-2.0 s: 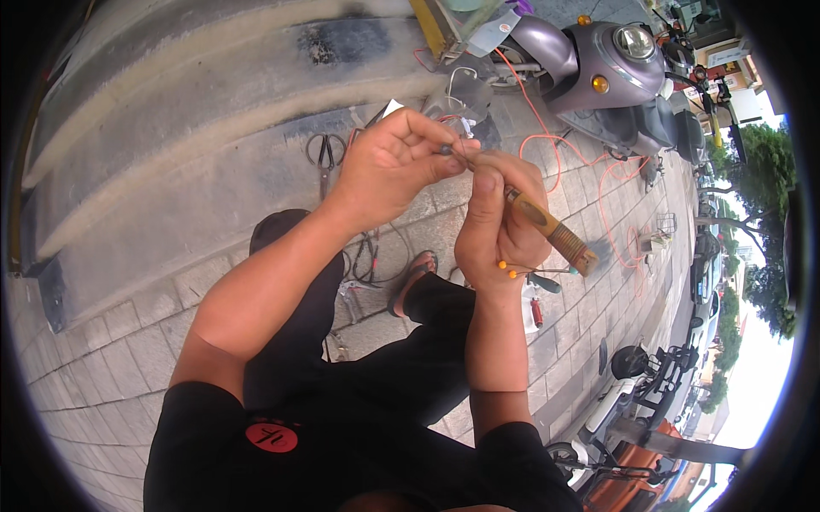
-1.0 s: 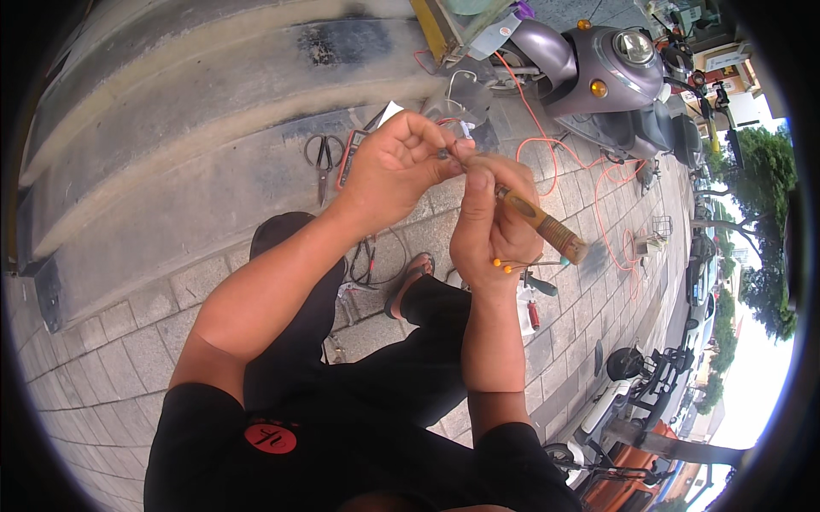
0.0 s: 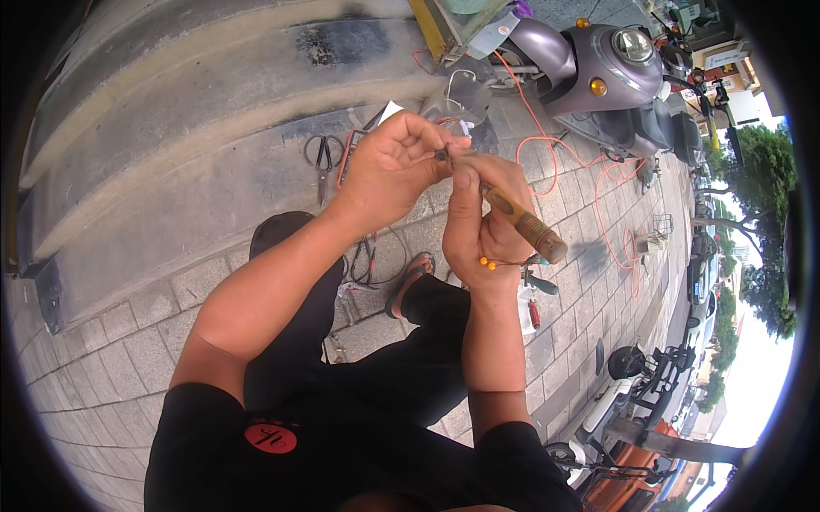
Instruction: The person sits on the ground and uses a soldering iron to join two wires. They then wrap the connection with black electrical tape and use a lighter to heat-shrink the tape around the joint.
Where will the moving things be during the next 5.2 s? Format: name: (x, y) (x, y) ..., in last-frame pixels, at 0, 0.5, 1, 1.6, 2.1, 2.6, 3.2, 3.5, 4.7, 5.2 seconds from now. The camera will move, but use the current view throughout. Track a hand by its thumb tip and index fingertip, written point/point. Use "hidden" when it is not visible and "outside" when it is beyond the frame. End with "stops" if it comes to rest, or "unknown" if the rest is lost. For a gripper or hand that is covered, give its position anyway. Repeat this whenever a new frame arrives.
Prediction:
wooden-handled tool: (512, 212) (515, 211) (501, 217) (534, 226) (526, 220) (512, 218) (506, 212) (498, 205) (554, 228) (546, 219)
right hand: (458, 171)/(467, 158) (458, 171)/(465, 159) (452, 171)/(462, 157) (462, 173)/(469, 160) (458, 175)/(467, 161) (457, 174)/(467, 160) (456, 170)/(462, 160) (455, 169)/(459, 158) (471, 175)/(474, 163) (479, 170)/(479, 158)

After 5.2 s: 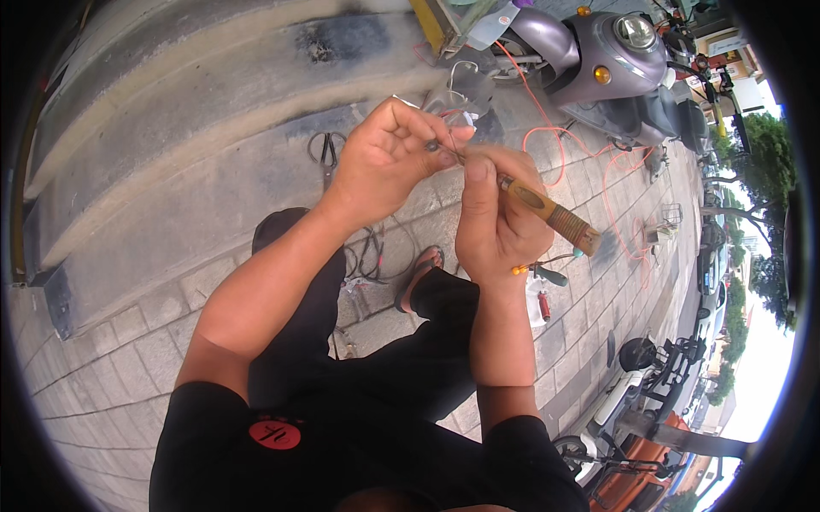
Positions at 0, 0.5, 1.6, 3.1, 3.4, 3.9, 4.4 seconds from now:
wooden-handled tool: (538, 205) (439, 147) hidden (408, 150) (408, 150) hidden hidden
black cable with round connector: (433, 146) (300, 95) (295, 109) (326, 134) (339, 116) (382, 119) (389, 115)
black multimeter test probe: hidden hidden (413, 266) (495, 207) (514, 218) (507, 140) (496, 175)
left hand: (449, 158)/(429, 141) (320, 94)/(295, 86) (275, 90)/(292, 95) (338, 110)/(315, 94) (352, 123)/(334, 104) (399, 127)/(375, 108) (408, 123)/(385, 104)
right hand: (481, 161)/(481, 149) (424, 167)/(425, 182) (420, 236)/(421, 244) (505, 218)/(504, 210) (510, 205)/(511, 220) (493, 141)/(491, 119) (445, 152)/(474, 137)

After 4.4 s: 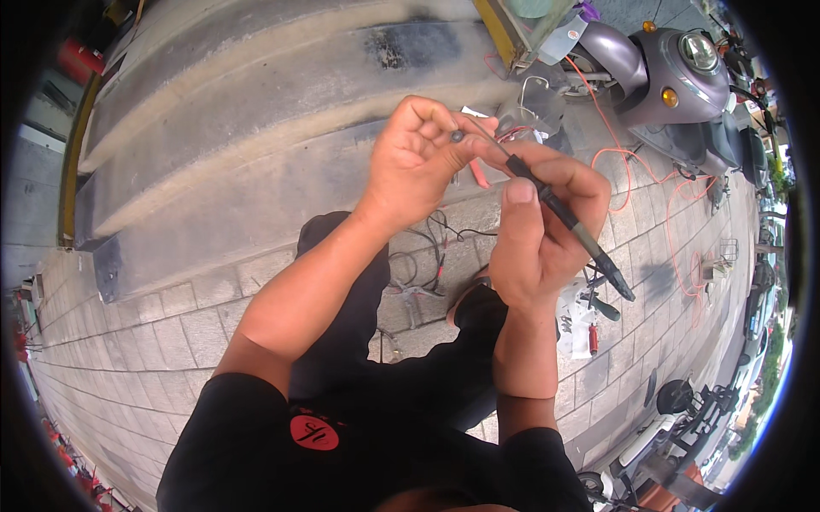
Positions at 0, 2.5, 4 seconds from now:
black multimeter test probe: (561, 212) hidden (529, 243)

